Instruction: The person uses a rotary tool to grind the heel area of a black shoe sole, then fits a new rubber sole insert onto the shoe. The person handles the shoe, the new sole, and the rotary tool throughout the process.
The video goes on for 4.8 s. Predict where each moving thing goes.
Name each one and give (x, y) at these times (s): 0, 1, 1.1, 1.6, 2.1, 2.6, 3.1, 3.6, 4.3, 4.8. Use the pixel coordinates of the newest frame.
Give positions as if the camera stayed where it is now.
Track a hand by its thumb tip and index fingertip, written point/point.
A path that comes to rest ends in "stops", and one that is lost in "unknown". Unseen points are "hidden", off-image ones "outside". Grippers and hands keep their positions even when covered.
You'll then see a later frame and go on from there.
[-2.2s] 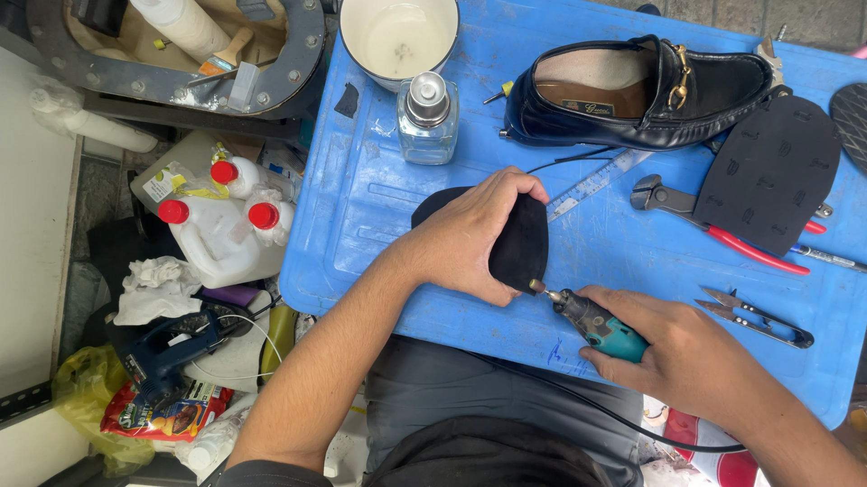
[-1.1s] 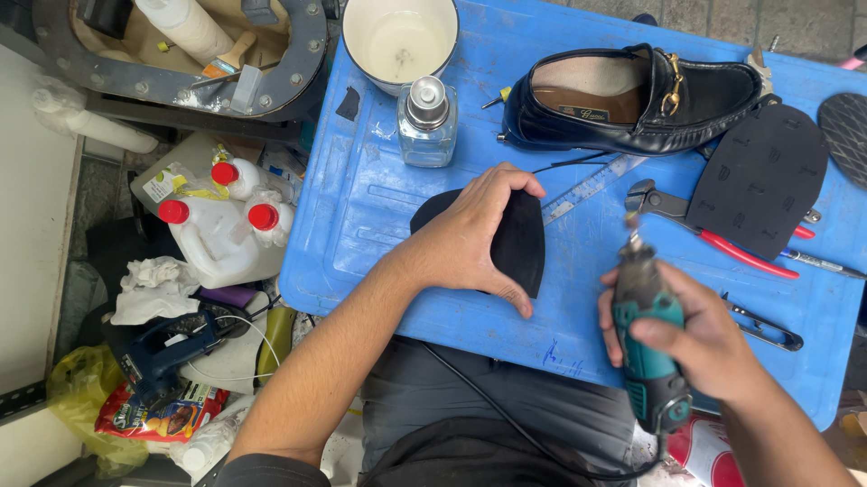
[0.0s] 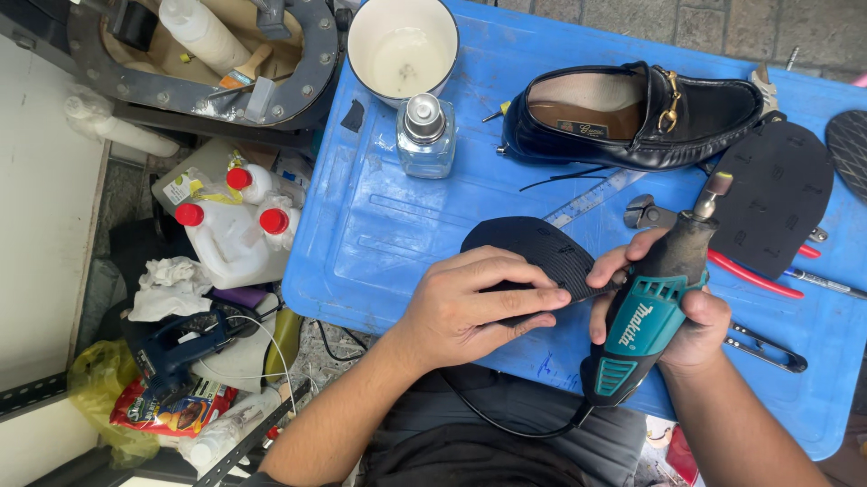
teal Makita rotary tool: (650, 311) (653, 296) (654, 300) (653, 306) (649, 307) (670, 290) (684, 310) (631, 314) (621, 328) (623, 333)
black rubber half sole: (528, 254) (526, 260) (530, 268) (532, 257) (530, 259) (533, 249) (511, 251) stops
left hand: (551, 327)/(564, 298) (513, 305)/(519, 286) (519, 306)/(525, 288) (521, 310)/(529, 296) (520, 297)/(532, 276) (565, 293)/(539, 196) (514, 302)/(530, 220) (506, 303)/(523, 222) (508, 302)/(517, 226) (513, 307)/(522, 228)
right hand: (701, 294)/(632, 250) (708, 258)/(639, 231) (707, 262)/(636, 234) (707, 277)/(635, 244) (699, 289)/(635, 255) (731, 261)/(668, 240) (661, 304)/(649, 245) (600, 343)/(607, 277) (593, 357)/(594, 293) (595, 363)/(597, 296)

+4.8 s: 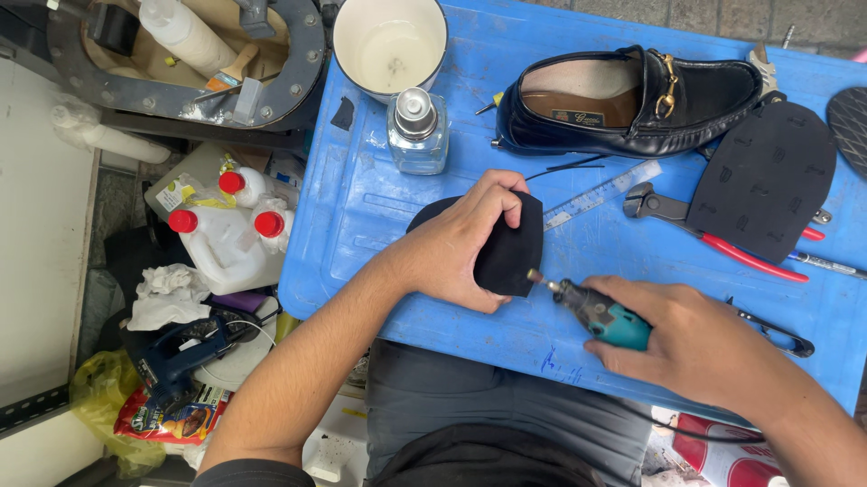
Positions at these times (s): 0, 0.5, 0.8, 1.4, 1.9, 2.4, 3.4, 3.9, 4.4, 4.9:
teal Makita rotary tool: (618, 323) (648, 271) (627, 283) (593, 288) (464, 274) (299, 260) (329, 219) (353, 194) (341, 195) (341, 195)
black rubber half sole: (501, 249) (476, 240) (476, 240) (476, 240) (476, 240) (466, 248) (570, 280) (608, 268) (608, 268) (591, 265)
black loafer with gold buckle: hidden hidden hidden hidden hidden hidden hidden (842, 286) outside outside
left hand: (506, 300)/(512, 220) (617, 389)/(585, 295) (570, 411)/(566, 313) (542, 398)/(532, 298) (482, 336)/(449, 262) (311, 317)/(270, 250) (329, 268)/(308, 199) (346, 240)/(332, 209) (523, 271)/(520, 230) (547, 266)/(527, 190)
right hand: (590, 354)/(591, 286) (692, 230)/(670, 194) (679, 247)/(650, 213) (653, 266)/(641, 215) (568, 298)/(563, 233) (529, 315)/(528, 285) (594, 287)/(603, 259) (830, 320)/outside outside outside

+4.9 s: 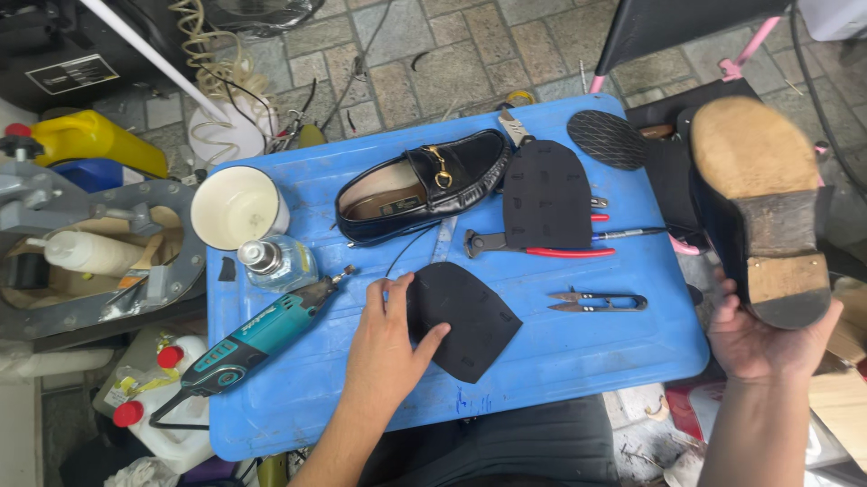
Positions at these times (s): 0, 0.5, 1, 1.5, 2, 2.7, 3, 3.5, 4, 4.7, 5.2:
black rubber half sole: (461, 319) (452, 330) (372, 406) (386, 401) (379, 393) (392, 355) (402, 357) (405, 362) (401, 359) (492, 361) (411, 373)
black loafer with gold buckle: (761, 210) (574, 258) (547, 314) (526, 278) (529, 302) (398, 266) (411, 269) (412, 272) (411, 269) (404, 266) (406, 278)
left hand: (446, 328)/(406, 274) (431, 318)/(425, 295) (322, 420)/(329, 411) (399, 410)/(390, 348) (372, 352)/(381, 349) (380, 333)/(371, 335) (384, 329)/(361, 326) (379, 319)/(369, 310) (377, 320)/(366, 317) (416, 331)/(400, 305) (372, 320)/(374, 295)
right hand: (833, 289)/(761, 258) (676, 282)/(613, 285) (651, 264)/(601, 308) (616, 269)/(607, 268) (574, 272)/(590, 240) (411, 227)/(413, 180) (446, 316)/(453, 303) (457, 313)/(460, 317) (449, 316)/(461, 308) (504, 360)/(504, 320) (452, 340)/(468, 305)

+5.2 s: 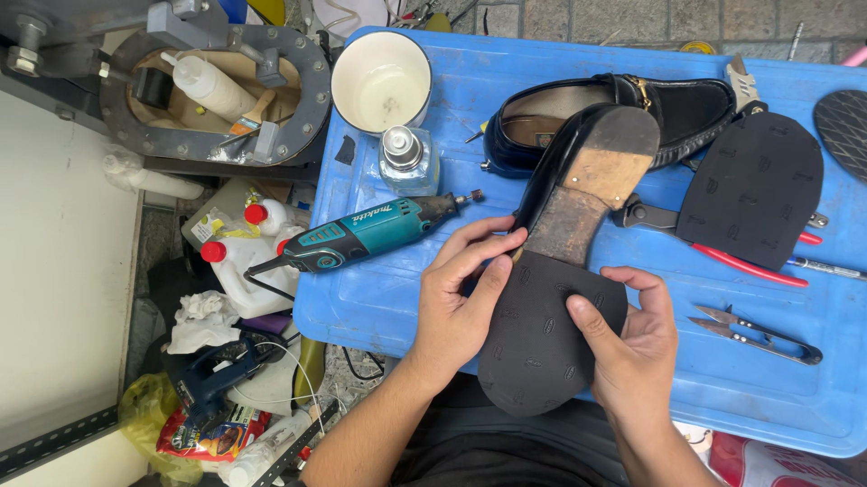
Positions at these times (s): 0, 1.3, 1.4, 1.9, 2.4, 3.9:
black rubber half sole: (545, 331) (534, 325) (534, 325) (529, 321) (520, 320) (512, 309)
left hand: (512, 257)/(523, 230) (523, 257)/(507, 254) (525, 254)/(503, 255) (520, 254)/(502, 244) (521, 250)/(514, 236) (511, 246)/(505, 255)
right hand: (577, 306)/(607, 273) (580, 276)/(588, 269) (578, 275)/(586, 268) (570, 272)/(589, 277) (551, 284)/(540, 252) (535, 293)/(532, 254)

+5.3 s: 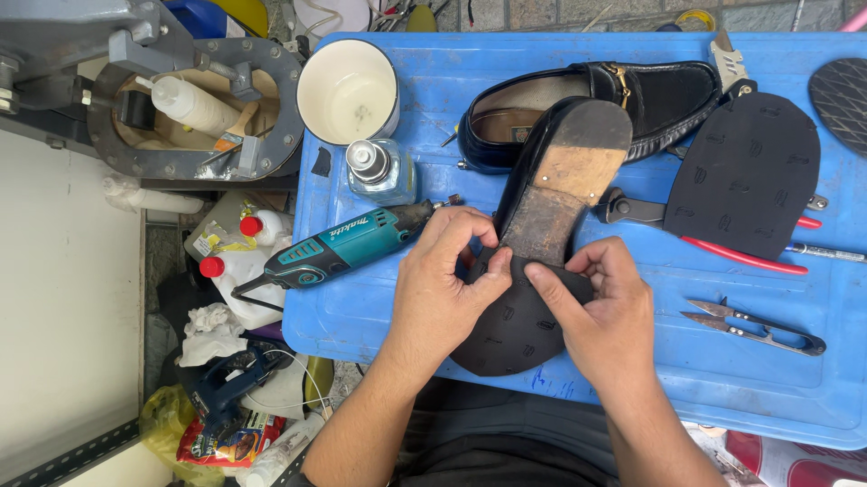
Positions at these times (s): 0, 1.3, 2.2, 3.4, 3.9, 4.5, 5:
black loafer with gold buckle: (543, 219) (542, 223) (548, 216) (535, 209) (533, 214) (532, 216) (526, 217)
left hand: (509, 257)/(487, 240) (527, 261)/(488, 219) (532, 258)/(494, 228) (521, 245)/(481, 225) (519, 258)/(487, 247) (513, 254)/(485, 230) (501, 249)/(500, 238)
right hand: (538, 274)/(572, 279) (542, 269)/(570, 295) (563, 264)/(572, 280) (566, 257)/(572, 262) (582, 269)/(586, 270) (581, 287)/(591, 292) (566, 305)/(585, 301)

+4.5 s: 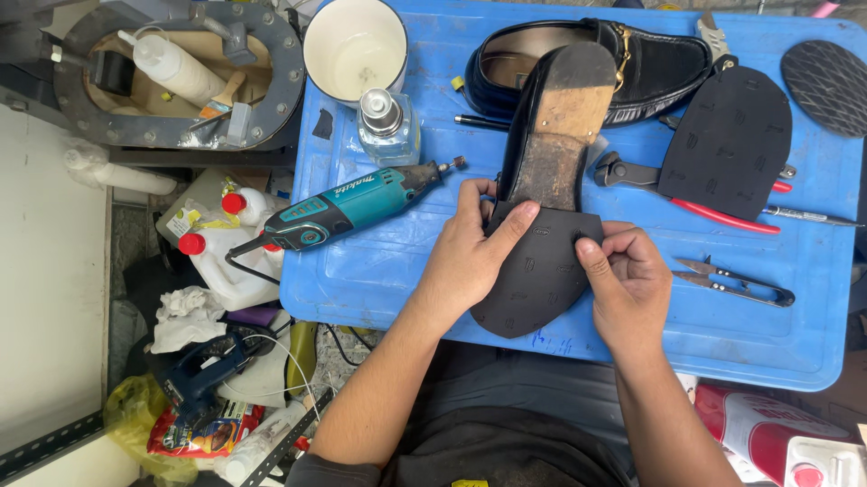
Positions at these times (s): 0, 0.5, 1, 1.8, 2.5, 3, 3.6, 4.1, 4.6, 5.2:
black rubber half sole: (538, 268) (537, 272) (521, 254) (624, 268) (680, 257) stops
black rubber half sole: (727, 143) (727, 143) (727, 143) (727, 143) (730, 135) (813, 101) (818, 96) (851, 97) (751, 113) (723, 110)
black loafer with gold buckle: (623, 70) (623, 70) (623, 70) (623, 70) (623, 70) (623, 70) (595, 71) (618, 90) (626, 114) (624, 104)
black loafer with gold buckle: (550, 170) (546, 170) (501, 159) (519, 165) (507, 200) (512, 277) (531, 205) stops
left hand: (531, 207)/(497, 192) (516, 205)/(512, 199) (476, 197)/(479, 198) (509, 222)/(491, 203) (461, 237)/(474, 221) (477, 245)/(469, 239) (549, 128)/(542, 84) (588, 62)/(528, 76) (596, 121)/(590, 70) (625, 114)/(679, 43)
right hand: (586, 246)/(596, 251) (578, 257)/(594, 256) (548, 291)/(576, 246) (677, 258)/(694, 242) (728, 163)/(818, 108) (854, 133)/outside (816, 147)/outside (862, 155)/outside (774, 141)/(817, 125) (742, 134)/(792, 115)

